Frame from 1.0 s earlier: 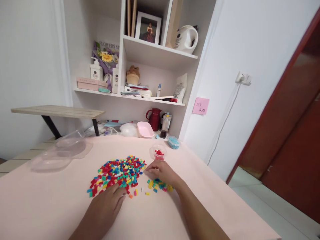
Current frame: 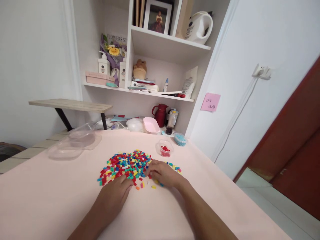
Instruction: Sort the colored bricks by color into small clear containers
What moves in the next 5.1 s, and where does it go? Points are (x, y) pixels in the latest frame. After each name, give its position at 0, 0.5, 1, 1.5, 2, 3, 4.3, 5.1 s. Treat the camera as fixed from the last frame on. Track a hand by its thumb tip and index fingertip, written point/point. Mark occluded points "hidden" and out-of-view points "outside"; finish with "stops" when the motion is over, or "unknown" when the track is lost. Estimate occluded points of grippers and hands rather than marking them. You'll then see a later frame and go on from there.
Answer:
small red brick: (150, 177) (150, 175) (175, 143) hidden hidden hidden hidden hidden
small red brick: hidden hidden hidden hidden hidden hidden (148, 172) (172, 141)
right hand: (152, 174)/(144, 177) (152, 180)/(148, 176) (176, 143)/(174, 143) (159, 159)/(155, 159) (144, 180)/(138, 181) (171, 147)/(170, 142) (150, 174)/(146, 173) (175, 145)/(175, 141)

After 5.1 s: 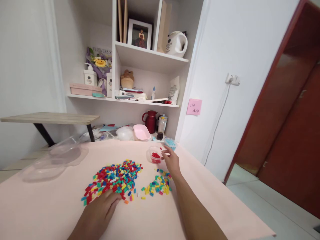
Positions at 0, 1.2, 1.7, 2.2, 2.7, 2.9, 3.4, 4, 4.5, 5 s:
small red brick: hidden hidden hidden (139, 184) (139, 186) (139, 185) (159, 152) hidden hidden hidden
left hand: (117, 201)/(122, 203) (109, 203)/(119, 203) (109, 203)/(119, 202) (109, 203)/(119, 202) (109, 203)/(120, 203) (109, 203)/(120, 202) (109, 203)/(119, 203) stops
right hand: (164, 151)/(164, 148) (145, 178)/(136, 180) (147, 177)/(140, 178) (141, 185)/(140, 182) (141, 189)/(141, 185) (141, 188)/(143, 184) (160, 152)/(162, 152) (132, 188)/(130, 189) (140, 187)/(135, 185) (134, 193)/(132, 189)

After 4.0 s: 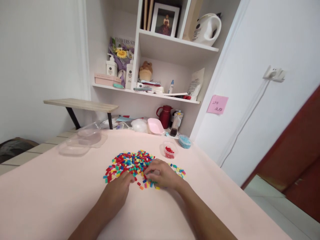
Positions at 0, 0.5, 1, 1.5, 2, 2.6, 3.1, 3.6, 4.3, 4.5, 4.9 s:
small red brick: (138, 183) (138, 183) (138, 183) (138, 183) (138, 183) (141, 181) (143, 179) (172, 147) hidden hidden hidden
right hand: (148, 175)/(145, 176) (154, 176)/(149, 174) (148, 180)/(147, 176) (177, 147)/(176, 144) (148, 176)/(145, 175) (143, 182)/(139, 182) (145, 181)/(142, 179) (171, 148)/(170, 146) (157, 166)/(153, 164) (161, 170)/(153, 171) (158, 169)/(149, 168)

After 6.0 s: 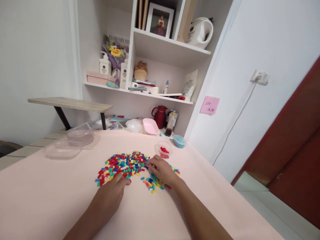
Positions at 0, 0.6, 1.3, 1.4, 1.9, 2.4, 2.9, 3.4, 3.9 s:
right hand: (152, 170)/(146, 169) (155, 160)/(154, 160) (158, 157)/(153, 155) (155, 161)/(149, 159) (157, 163)/(149, 161) (153, 164)/(147, 161) (153, 168)/(144, 163) (156, 167)/(149, 168) (150, 170)/(153, 170)

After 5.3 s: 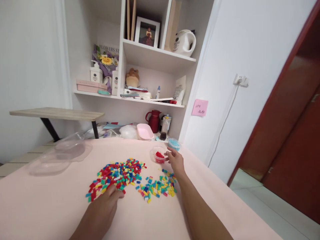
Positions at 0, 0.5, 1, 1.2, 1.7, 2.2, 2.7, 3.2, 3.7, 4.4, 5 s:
small red brick: (146, 167) (146, 167) (146, 169) (148, 171) (162, 154) hidden hidden hidden hidden hidden hidden
small red brick: (144, 164) (144, 164) (144, 164) (144, 164) (144, 164) (144, 164) (145, 168) (145, 172) (144, 173) (143, 171) (164, 151)
right hand: (168, 151)/(167, 148) (149, 168)/(145, 167) (151, 172)/(147, 170) (151, 172)/(148, 172) (164, 154)/(161, 153) (160, 156)/(155, 154) (151, 167)/(145, 166) (153, 170)/(147, 172) (147, 174)/(145, 173) (146, 174)/(145, 173) (166, 152)/(164, 154)

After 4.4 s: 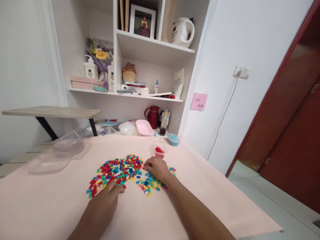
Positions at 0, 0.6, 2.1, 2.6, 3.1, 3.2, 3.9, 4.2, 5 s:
small red brick: (143, 167) (163, 146) hidden hidden hidden hidden hidden hidden hidden
small red brick: hidden hidden hidden (146, 168) (149, 162) (156, 149) hidden hidden hidden
right hand: (146, 169)/(145, 168) (165, 147)/(163, 149) (146, 172)/(140, 169) (148, 170)/(146, 170) (153, 162)/(152, 164) (159, 153)/(158, 154) (147, 165)/(143, 166) (143, 172)/(140, 171) (143, 174)/(145, 173)

